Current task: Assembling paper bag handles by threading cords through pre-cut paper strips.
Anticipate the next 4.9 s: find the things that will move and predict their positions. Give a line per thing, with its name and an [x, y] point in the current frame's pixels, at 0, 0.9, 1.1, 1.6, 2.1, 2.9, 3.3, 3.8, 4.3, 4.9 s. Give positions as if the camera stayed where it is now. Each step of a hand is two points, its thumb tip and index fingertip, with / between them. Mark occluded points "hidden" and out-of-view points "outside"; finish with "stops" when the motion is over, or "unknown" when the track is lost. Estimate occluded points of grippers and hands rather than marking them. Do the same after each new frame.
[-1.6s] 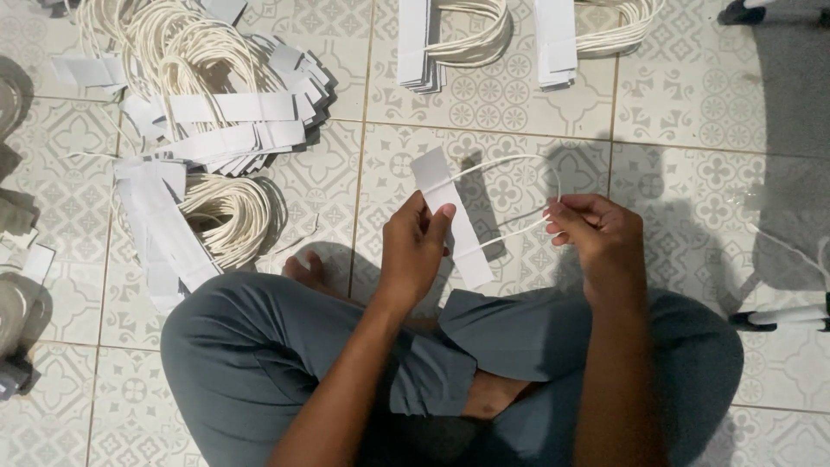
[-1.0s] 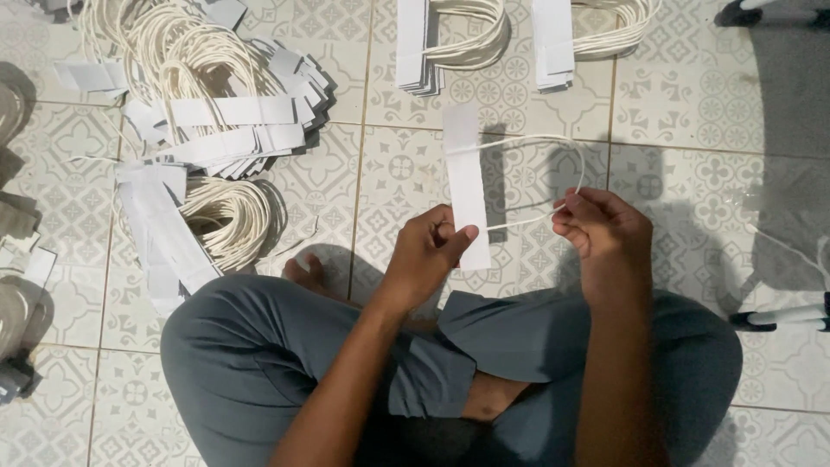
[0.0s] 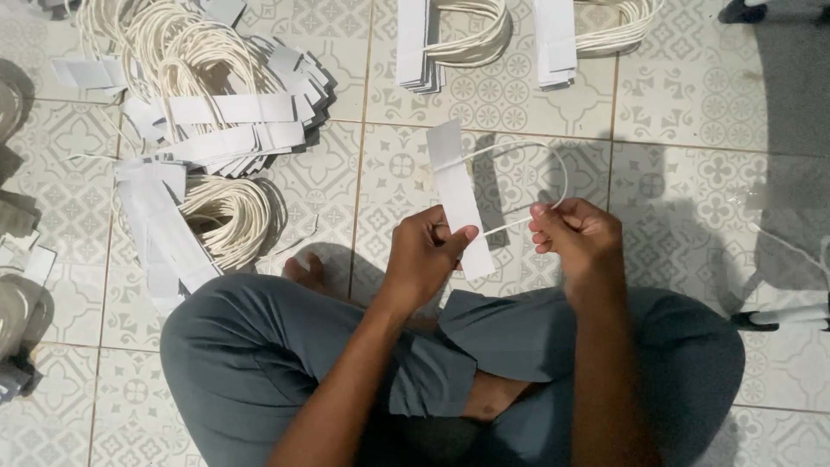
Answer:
right hand: [538, 210]/[541, 214] [506, 228]/[505, 212] [522, 216]/[512, 210] [536, 212]/[531, 202] [545, 211]/[539, 204] [555, 211]/[543, 210] [544, 214]/[543, 204] [551, 215]/[550, 200] [559, 210]/[559, 203] [567, 204]/[572, 201]

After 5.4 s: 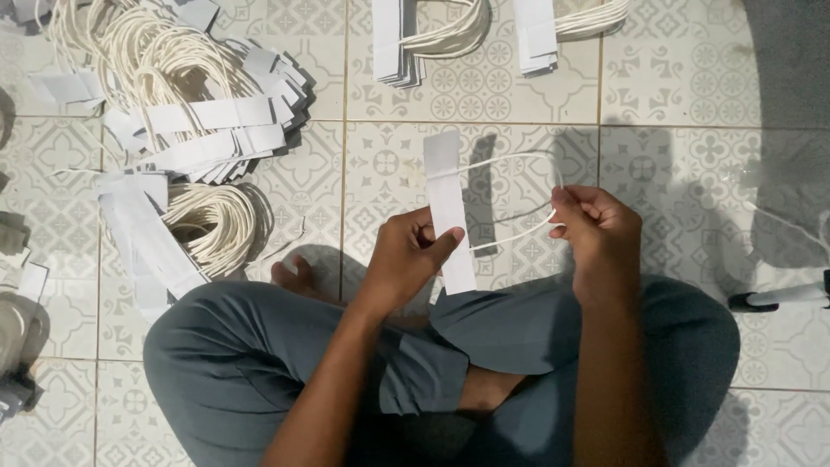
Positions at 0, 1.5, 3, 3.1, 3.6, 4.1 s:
white paper strip with cord loop handle: [449, 213] [447, 258] [457, 278] [457, 277] [457, 275] [445, 259]
left hand: [453, 233]/[453, 244] [445, 226]/[445, 242] [468, 243]/[457, 269] [468, 243]/[457, 270] [464, 240]/[454, 268] [446, 226]/[447, 243]
right hand: [556, 193]/[557, 193] [534, 223]/[531, 224] [490, 248]/[484, 243] [490, 248]/[485, 242] [494, 236]/[487, 236] [508, 216]/[510, 213]

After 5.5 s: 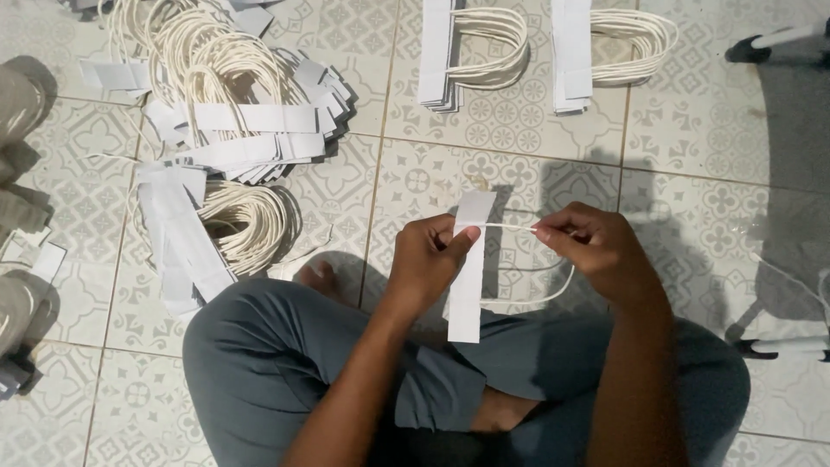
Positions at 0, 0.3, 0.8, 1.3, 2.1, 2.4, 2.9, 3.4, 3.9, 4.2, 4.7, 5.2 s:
left hand: [466, 233]/[465, 251] [475, 240]/[475, 253] [478, 242]/[482, 253] [478, 242]/[479, 257] [474, 235]/[479, 256] [475, 237]/[481, 262] [477, 232]/[475, 264] [477, 232]/[474, 266] [469, 227]/[465, 261] stops
right hand: [539, 234]/[541, 231] [532, 241]/[538, 238] [517, 242]/[517, 234] [521, 244]/[523, 235] [507, 244]/[506, 233] [504, 242]/[502, 234] [520, 239]/[521, 231] [499, 239]/[497, 231] [533, 229]/[534, 227] [524, 230]/[526, 226] [513, 236]/[514, 230] [508, 233]/[510, 225]

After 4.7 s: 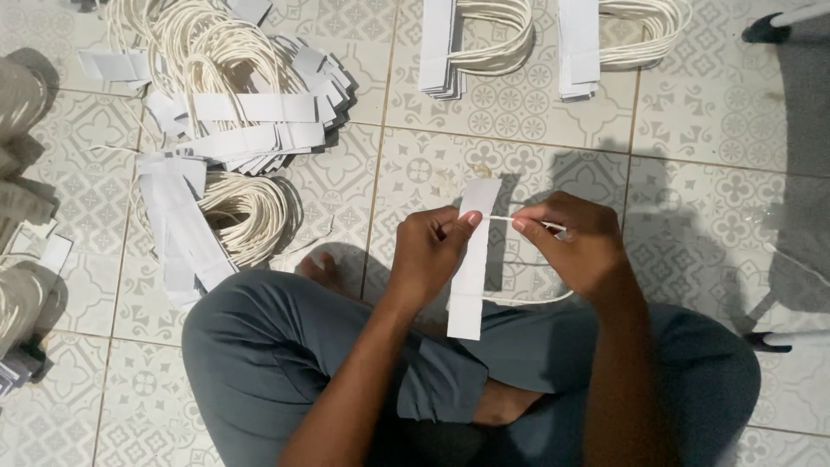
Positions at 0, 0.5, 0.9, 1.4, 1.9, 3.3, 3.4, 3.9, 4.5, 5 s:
white paper strip with cord loop handle: [471, 258] [471, 258] [471, 260] [472, 262] [473, 259] [474, 246] [479, 220] [474, 215] stops
left hand: [470, 216]/[470, 247] [470, 217]/[469, 250] [472, 218]/[474, 247] [477, 221]/[476, 253] [473, 219]/[475, 248] [474, 209]/[467, 247] [480, 213]/[471, 251] [467, 210]/[462, 252] [460, 206]/[463, 250] [456, 202]/[458, 248]
right hand: [513, 225]/[513, 219] [508, 222]/[510, 214] [500, 225]/[497, 216] [500, 222]/[501, 220] [520, 217]/[524, 220] [555, 209]/[555, 212] [568, 201]/[562, 205] [572, 197]/[559, 201] [574, 197]/[565, 199] [581, 192]/[567, 197]

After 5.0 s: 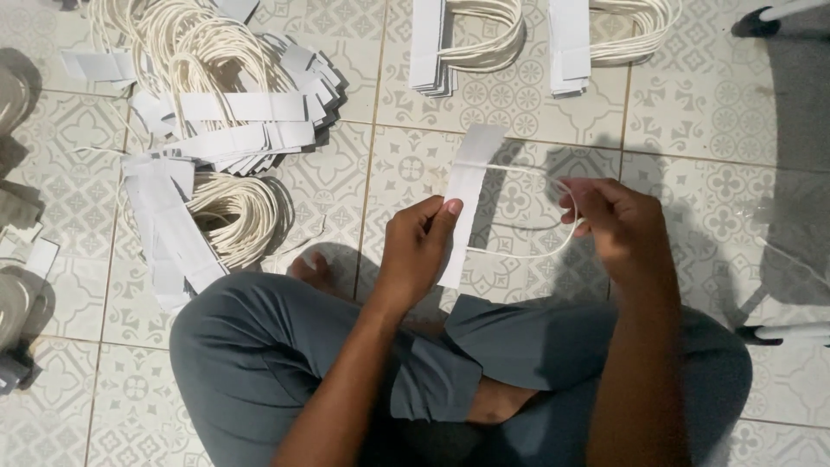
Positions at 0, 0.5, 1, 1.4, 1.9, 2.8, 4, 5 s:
white paper strip with cord loop handle: [466, 206] [462, 200] [457, 197] [466, 199] [464, 198] [462, 200] [463, 233] [464, 275]
left hand: [451, 199]/[453, 244] [452, 201]/[447, 238] [444, 195]/[450, 239] [468, 214]/[460, 242] [469, 212]/[468, 235] [458, 218]/[462, 222] [458, 206]/[463, 215] [469, 227]/[464, 257]
right hand: [578, 187]/[563, 192] [572, 199]/[564, 197] [565, 208]/[565, 200] [558, 208]/[571, 196] [504, 227]/[516, 207] [540, 225]/[547, 207] [565, 225]/[574, 223] [538, 239]/[532, 243]

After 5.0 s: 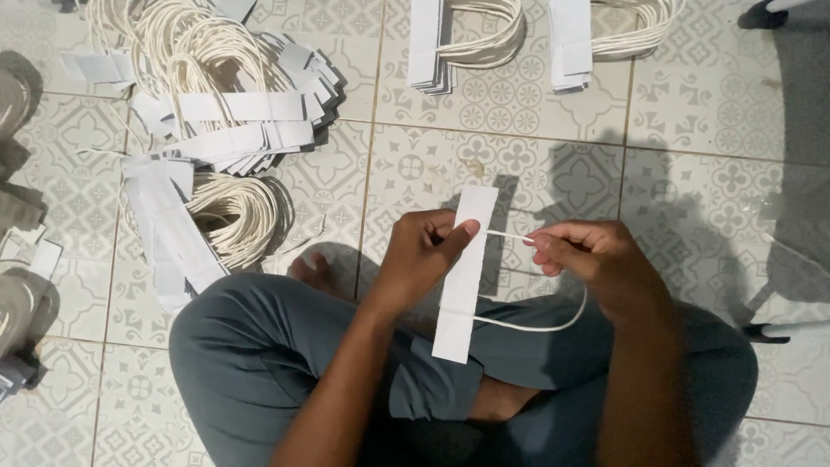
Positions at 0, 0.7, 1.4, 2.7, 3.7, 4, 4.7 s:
white paper strip with cord loop handle: [464, 274] [473, 284] [466, 270] [461, 274] [449, 262] [447, 255] [449, 247]
left hand: [469, 226]/[464, 256] [486, 236]/[472, 271] [467, 223]/[463, 255] [465, 229]/[461, 261] [454, 214]/[447, 251] [446, 209]/[434, 247] [445, 207]/[431, 241]
right hand: [538, 237]/[533, 241] [509, 254]/[503, 247] [546, 242]/[543, 236] [515, 253]/[507, 249] [521, 242]/[516, 235] [537, 228]/[538, 220] [558, 221]/[559, 217]

